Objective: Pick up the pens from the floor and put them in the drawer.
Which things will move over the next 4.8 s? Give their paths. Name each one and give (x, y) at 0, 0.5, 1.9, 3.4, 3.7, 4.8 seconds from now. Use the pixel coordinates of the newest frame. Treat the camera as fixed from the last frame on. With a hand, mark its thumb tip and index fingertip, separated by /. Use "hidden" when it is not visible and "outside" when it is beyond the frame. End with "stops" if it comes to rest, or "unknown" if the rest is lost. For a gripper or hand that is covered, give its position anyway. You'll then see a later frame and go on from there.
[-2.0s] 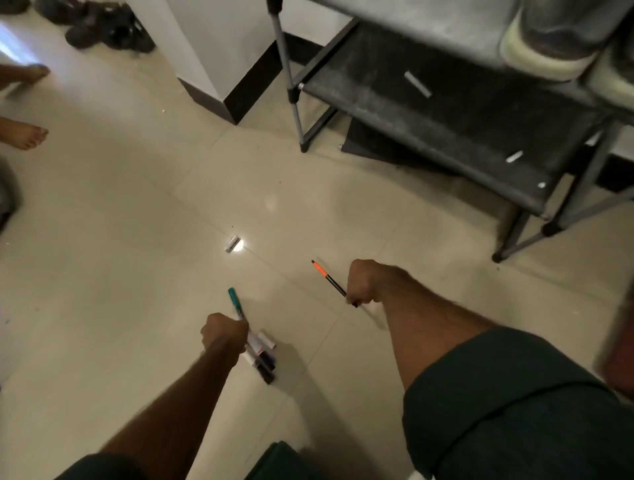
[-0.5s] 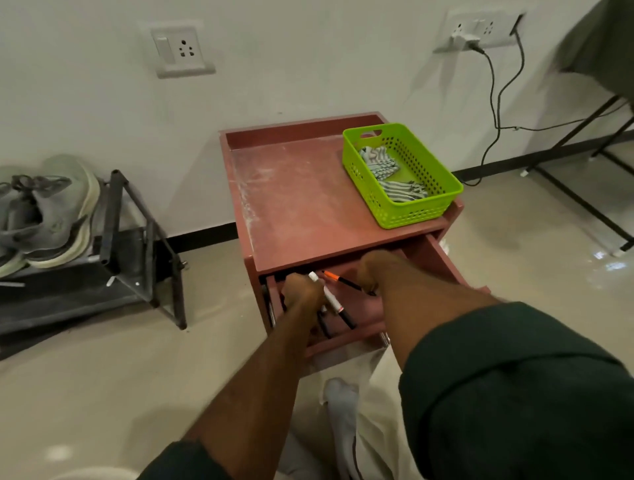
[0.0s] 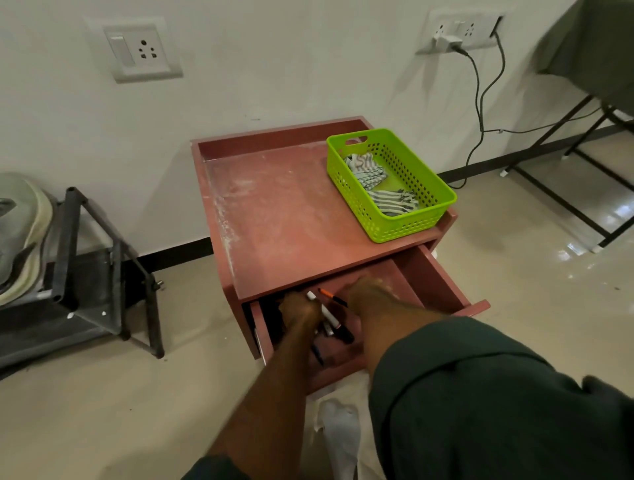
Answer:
white marker with black cap: outside outside outside outside outside (260, 364)
black pen with blue cap: hidden hidden outside outside outside (321, 333)
small white cap: outside outside outside hidden hidden (366, 328)
right hand: (347, 301)/(361, 291) (324, 320)/(331, 302) outside outside outside (360, 329)/(369, 324)

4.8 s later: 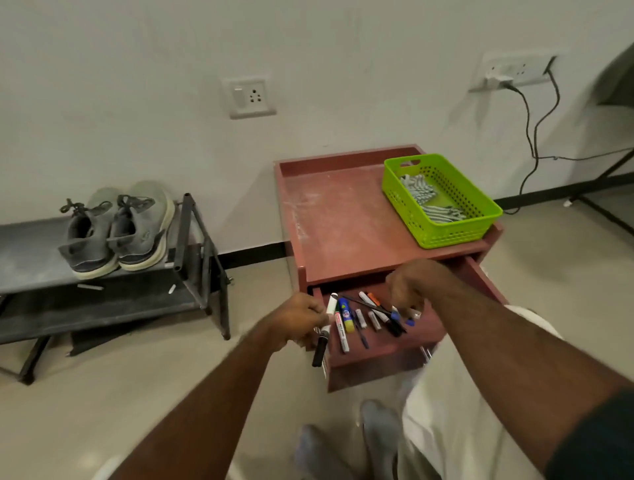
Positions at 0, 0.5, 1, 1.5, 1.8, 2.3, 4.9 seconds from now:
white marker with black cap: (325, 330) (360, 304) (361, 307) (355, 319) (351, 329) stops
black pen with blue cap: (376, 309) (373, 316) (371, 321) (365, 321) stops
black pen with teal cap: outside outside outside outside outside outside (354, 305)
left hand: (332, 317)/(326, 325) (359, 301)/(356, 309) (359, 306)/(356, 309) (304, 309)/(303, 313) (175, 330)/(178, 338) outside (349, 309)/(344, 306)

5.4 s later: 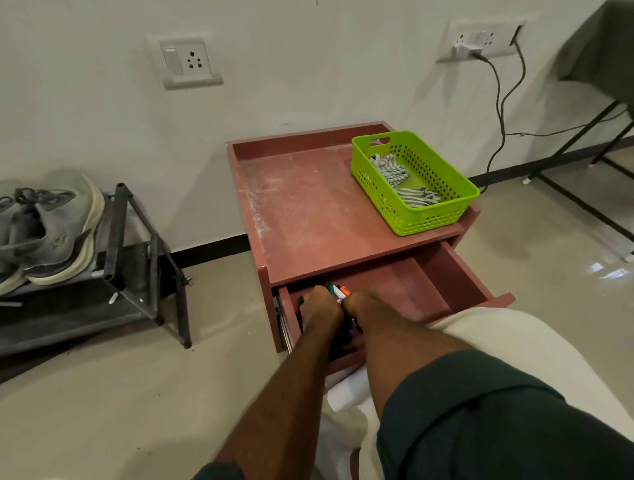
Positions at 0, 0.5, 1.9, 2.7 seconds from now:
red drawer: (391, 302) (391, 302) (364, 297) (384, 321)
left hand: (333, 299)/(327, 301) (306, 305)/(314, 304) (294, 330)/(292, 289) (243, 264)/(225, 251)

